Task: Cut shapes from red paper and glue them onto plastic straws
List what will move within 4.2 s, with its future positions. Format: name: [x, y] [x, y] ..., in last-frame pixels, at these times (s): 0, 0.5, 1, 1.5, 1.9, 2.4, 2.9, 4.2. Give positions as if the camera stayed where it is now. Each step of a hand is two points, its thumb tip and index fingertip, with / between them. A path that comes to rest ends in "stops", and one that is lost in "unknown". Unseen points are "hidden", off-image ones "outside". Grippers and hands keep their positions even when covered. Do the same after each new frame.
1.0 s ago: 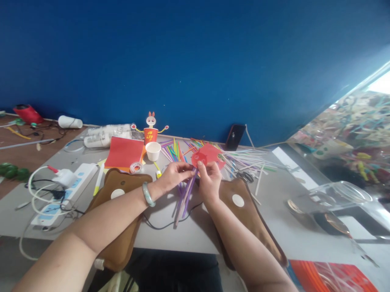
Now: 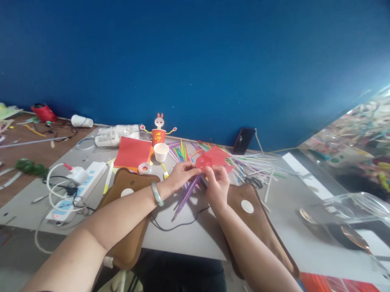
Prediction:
red paper animal face cutout: [204, 164] [193, 153] [193, 163] [197, 186] [196, 186] [193, 151] [191, 146] [199, 157]
bunch of purple straws: [188, 195] [182, 183] [174, 186] [170, 195] [169, 195] [185, 184] [186, 177] [186, 189]
red cup rabbit puppet: [158, 136] [158, 136] [157, 134] [176, 124] [178, 129] [164, 128] [158, 136] [160, 137]
left hand: [203, 169]/[199, 173] [192, 160]/[192, 164] [187, 168]/[192, 174] [187, 190]/[194, 192] [186, 191]/[193, 193] [192, 158]/[195, 162] [191, 152]/[191, 158] [202, 165]/[197, 165]
right hand: [207, 166]/[208, 171] [174, 137]/[178, 139] [154, 137]/[157, 133] [185, 125]/[173, 117] [188, 130]/[172, 123] [163, 131]/[165, 124] [158, 140]/[163, 134] [198, 161]/[201, 164]

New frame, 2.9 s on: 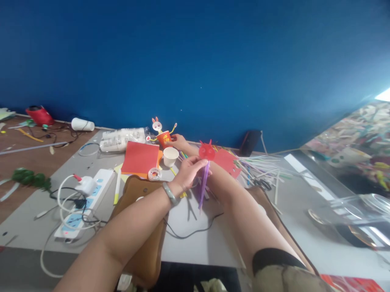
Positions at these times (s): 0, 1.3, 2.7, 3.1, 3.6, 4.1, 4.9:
red paper animal face cutout: [207, 152] [216, 164] [218, 165] [213, 161] [208, 156] [207, 155] [214, 161]
bunch of purple straws: [204, 185] [204, 198] [205, 198] [203, 192] [202, 186] [203, 187] [212, 185]
left hand: [209, 158]/[206, 164] [220, 172]/[213, 171] [221, 173]/[216, 175] [214, 168]/[209, 170] [209, 164]/[205, 167] [208, 163]/[205, 165] [219, 168]/[216, 165]
right hand: [165, 143]/[169, 138] [216, 168]/[218, 171] [217, 169]/[219, 174] [211, 175]/[215, 176] [201, 185]/[205, 185] [203, 184]/[205, 183] [210, 180]/[212, 180]

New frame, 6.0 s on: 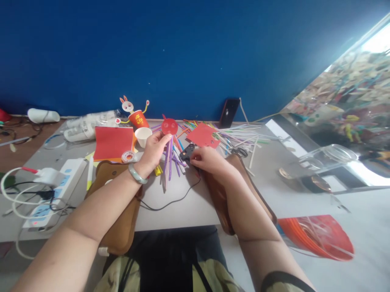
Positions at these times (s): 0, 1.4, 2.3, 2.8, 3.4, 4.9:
red paper animal face cutout: [169, 127] [174, 137] [175, 140] [175, 136] [175, 139] [183, 146]
bunch of purple straws: [167, 162] [168, 170] [163, 175] [165, 165] [165, 165] [169, 167]
left hand: [173, 133]/[171, 137] [175, 145]/[175, 145] [179, 148]/[177, 145] [179, 141]/[175, 142] [180, 143]/[176, 144] [184, 150]/[183, 152]

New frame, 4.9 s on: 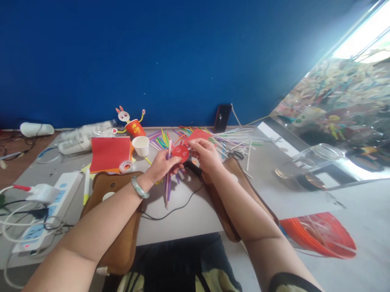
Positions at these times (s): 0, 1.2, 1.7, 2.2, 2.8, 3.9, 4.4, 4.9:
red paper animal face cutout: [180, 153] [183, 157] [180, 160] [179, 160] [174, 154] [176, 158] [176, 158] [167, 148]
bunch of purple straws: [168, 175] [167, 178] [165, 174] [166, 173] [163, 169] [163, 168] [163, 169] [159, 166]
black hot glue gun: [193, 167] [193, 167] [193, 167] [193, 167] [193, 167] [189, 158] [189, 159] [188, 156]
left hand: [182, 157]/[181, 159] [185, 156]/[180, 157] [181, 153]/[175, 156] [181, 154]/[175, 154] [176, 149]/[171, 149] [179, 153]/[172, 150] [178, 152]/[170, 151] [170, 145]/[163, 145]
right hand: [189, 141]/[190, 146] [185, 148]/[192, 144] [184, 148]/[187, 147] [186, 148]/[189, 148] [185, 158]/[185, 159] [189, 163]/[191, 160] [191, 165]/[194, 155] [194, 163]/[194, 163]

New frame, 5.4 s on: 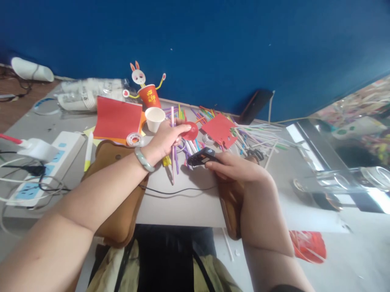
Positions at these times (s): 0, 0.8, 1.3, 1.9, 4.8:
bunch of purple straws: [174, 147] [174, 147] [174, 147] [174, 147] [169, 156]
black hot glue gun: [202, 157] [198, 157] [198, 157] [198, 156] [229, 142]
right hand: [204, 163]/[215, 172] [201, 163]/[211, 174] [201, 163]/[210, 173] [200, 163]/[211, 173] [221, 152]/[219, 156]

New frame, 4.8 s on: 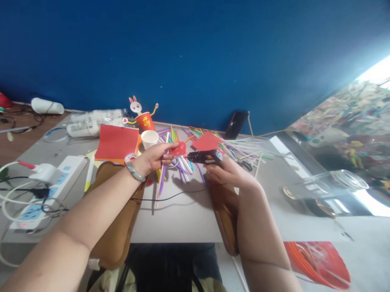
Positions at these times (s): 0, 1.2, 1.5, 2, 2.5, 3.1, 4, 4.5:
red paper animal face cutout: [179, 149] [179, 146] [179, 143] [185, 152] [186, 160] [191, 165] [196, 166] [195, 167]
bunch of purple straws: [163, 172] [162, 169] [164, 167] [168, 170] [174, 170] [176, 170] [177, 176] [176, 176]
black hot glue gun: [205, 157] [216, 155] [208, 150] [222, 162] stops
left hand: [180, 144]/[176, 147] [177, 141]/[175, 144] [177, 138]/[170, 142] [184, 144]/[183, 151] [186, 148]/[192, 158] [187, 155]/[186, 165] [199, 161]/[191, 165] [200, 161]/[190, 167]
right hand: [206, 165]/[207, 170] [211, 163]/[209, 167] [206, 157]/[208, 152] [200, 152]/[200, 155] [206, 157]/[203, 162] [203, 162]/[200, 166] [204, 155]/[205, 159] [200, 155]/[201, 160]

